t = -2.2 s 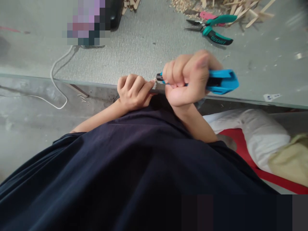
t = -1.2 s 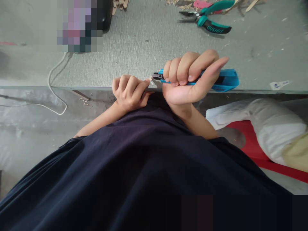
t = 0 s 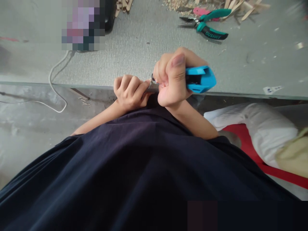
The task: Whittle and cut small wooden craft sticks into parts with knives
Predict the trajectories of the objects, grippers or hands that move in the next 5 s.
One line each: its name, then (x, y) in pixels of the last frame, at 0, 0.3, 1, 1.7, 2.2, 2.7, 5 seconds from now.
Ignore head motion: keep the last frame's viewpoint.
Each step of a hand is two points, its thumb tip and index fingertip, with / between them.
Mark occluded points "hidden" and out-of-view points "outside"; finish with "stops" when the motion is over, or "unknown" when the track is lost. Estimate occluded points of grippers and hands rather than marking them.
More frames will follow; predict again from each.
blue utility knife: (190, 80) (190, 80) (204, 70) (199, 72) (196, 55) (195, 67) (194, 77)
left hand: (152, 94)/(144, 83) (153, 97)/(143, 82) stops

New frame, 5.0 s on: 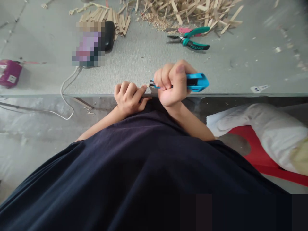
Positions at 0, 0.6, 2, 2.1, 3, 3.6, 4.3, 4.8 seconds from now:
blue utility knife: (180, 83) (202, 80) (166, 62) (166, 66) (159, 88) stops
small wooden craft stick: (147, 87) (150, 86) (142, 55) (143, 56) (146, 58) stops
left hand: (152, 104)/(144, 86) (152, 99)/(146, 88) (139, 64)/(142, 65) (140, 64)/(141, 65) (143, 66)/(142, 69) (140, 67)/(139, 72) (144, 61)/(137, 71) (146, 59)/(138, 70)
right hand: (189, 57)/(169, 81) (222, 58)/(192, 81) (158, 68)/(170, 45) (157, 71)/(162, 56) (143, 66)/(150, 74) (140, 66)/(149, 77) (144, 70)/(146, 75) (145, 68)/(146, 75)

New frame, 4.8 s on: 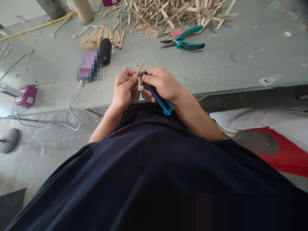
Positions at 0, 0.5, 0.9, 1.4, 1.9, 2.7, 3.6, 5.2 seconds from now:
right hand: (140, 77)/(142, 84) (141, 76)/(143, 83) (136, 77)/(143, 84) (142, 77)/(144, 85) (140, 73)/(145, 82) (139, 76)/(144, 83) (140, 79)/(143, 84) (142, 71)/(145, 80)

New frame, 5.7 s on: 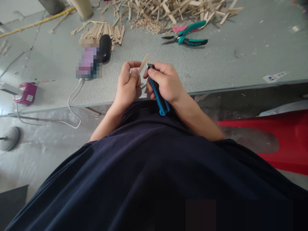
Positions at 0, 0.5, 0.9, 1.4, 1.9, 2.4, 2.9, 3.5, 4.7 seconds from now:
left hand: (137, 68)/(140, 68) (142, 67)/(139, 74) (142, 68)/(143, 75) (143, 69)/(143, 77) (143, 69)/(143, 78) (141, 68)/(143, 78) (141, 70)/(142, 79) (142, 74)/(142, 83) (143, 69)/(143, 78)
right hand: (143, 68)/(146, 77) (143, 69)/(143, 75) (140, 73)/(145, 80) (139, 75)/(145, 81) (143, 75)/(144, 82) (143, 75)/(144, 81) (143, 75)/(144, 81) (139, 74)/(148, 83) (141, 76)/(146, 86)

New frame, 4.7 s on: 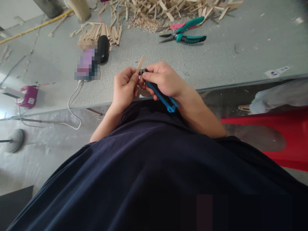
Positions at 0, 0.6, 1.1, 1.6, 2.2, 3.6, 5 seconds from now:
left hand: (141, 68)/(141, 78) (140, 71)/(140, 79) (138, 74)/(140, 83) (139, 72)/(142, 80) (141, 70)/(141, 78) unknown
right hand: (138, 76)/(144, 85) (137, 76)/(144, 84) (141, 78)/(141, 85) (140, 77)/(142, 86) (138, 77)/(144, 85) (145, 68)/(144, 75) (142, 77)/(146, 83)

